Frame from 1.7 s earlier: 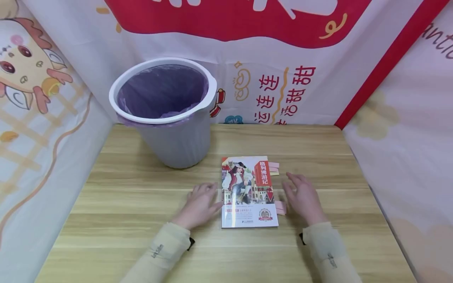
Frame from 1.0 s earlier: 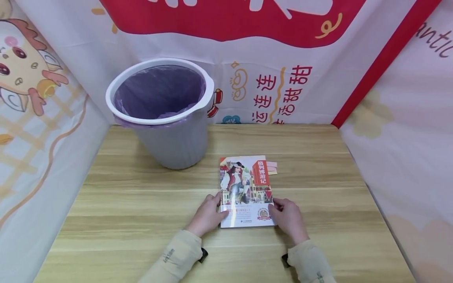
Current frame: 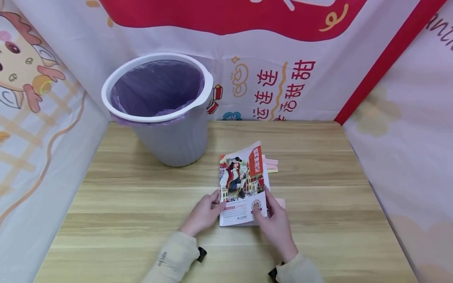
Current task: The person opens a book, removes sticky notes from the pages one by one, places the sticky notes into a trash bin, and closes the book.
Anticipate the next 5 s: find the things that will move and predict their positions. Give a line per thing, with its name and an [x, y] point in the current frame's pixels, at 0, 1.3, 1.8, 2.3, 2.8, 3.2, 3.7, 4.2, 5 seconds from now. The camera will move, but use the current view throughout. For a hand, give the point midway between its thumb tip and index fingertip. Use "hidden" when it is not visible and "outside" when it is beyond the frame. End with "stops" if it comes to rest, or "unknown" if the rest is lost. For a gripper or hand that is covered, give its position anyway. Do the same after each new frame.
illustrated paperback book: [244, 189] [234, 192] [230, 196] [232, 198] [235, 197] [241, 197] stops
left hand: [218, 194] [200, 175] [191, 178] [191, 184] [188, 178] [190, 182] [204, 177] [220, 185] [232, 183]
right hand: [255, 196] [214, 211] [207, 220] [207, 228] [211, 217] [220, 213] [223, 211] [225, 209] [234, 207]

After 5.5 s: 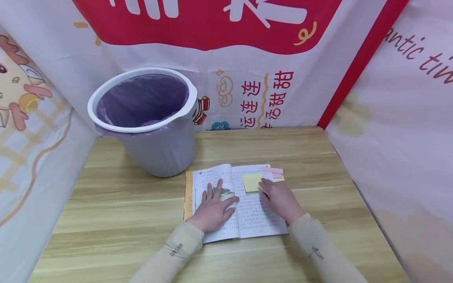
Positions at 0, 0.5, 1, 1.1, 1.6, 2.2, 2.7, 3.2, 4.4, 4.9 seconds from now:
yellow square sticky note: [253, 182] [252, 184] [252, 181] [252, 181] [251, 180] [252, 177] [257, 172] [264, 165] [168, 86] [162, 109]
left hand: [233, 202] [234, 208] [236, 213] [236, 213] unknown
right hand: [256, 189] [247, 190] [249, 190] [250, 189] [250, 185] [254, 177] [260, 171] [268, 163] [177, 86] [162, 92]

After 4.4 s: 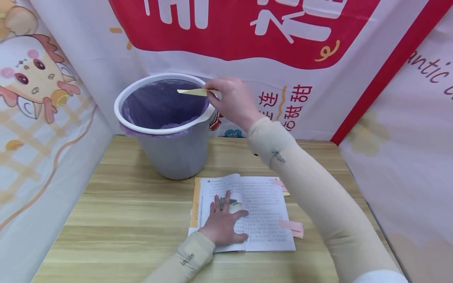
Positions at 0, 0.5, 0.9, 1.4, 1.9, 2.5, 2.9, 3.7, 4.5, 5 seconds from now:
yellow square sticky note: [194, 92] [184, 113] hidden hidden hidden hidden hidden hidden hidden hidden
pink sticky strip: [277, 182] [277, 182] [277, 182] [277, 182] [277, 182] [277, 182] [283, 183] [283, 182] [284, 171] [263, 139]
right hand: [202, 93] [186, 97] [233, 100] [288, 163] [296, 184] [288, 185] [284, 185] [285, 185] [288, 172] [269, 142]

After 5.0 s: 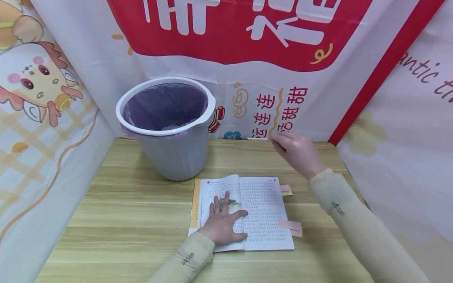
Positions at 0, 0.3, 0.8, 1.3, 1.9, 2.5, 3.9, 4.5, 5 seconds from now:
pink sticky strip: [259, 139] [231, 114] [190, 101] [173, 103] hidden hidden hidden hidden hidden
right hand: [265, 142] [239, 118] [199, 101] [182, 102] [192, 97] [263, 136] [291, 221] [288, 223] [288, 224]

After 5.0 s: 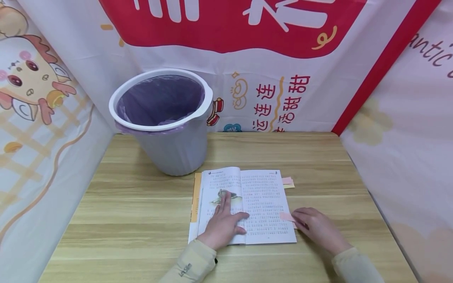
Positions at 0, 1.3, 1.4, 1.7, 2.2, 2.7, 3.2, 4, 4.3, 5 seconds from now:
pink sticky strip: [289, 217] [289, 216] [289, 216] [290, 216] [297, 217] [297, 180] [272, 122] [188, 100] [174, 100] [185, 117]
right hand: [289, 218] [293, 218] [293, 218] [295, 217] [299, 214] [300, 180] [274, 127] [191, 93] [179, 92] [179, 99]

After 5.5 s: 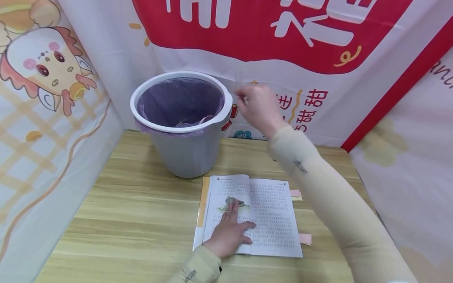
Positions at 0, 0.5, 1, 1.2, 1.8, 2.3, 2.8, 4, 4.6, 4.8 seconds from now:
right hand: [232, 97] [298, 156] [298, 203] [293, 210] [287, 215] [294, 212] [289, 215] [248, 230] [240, 235] [238, 236]

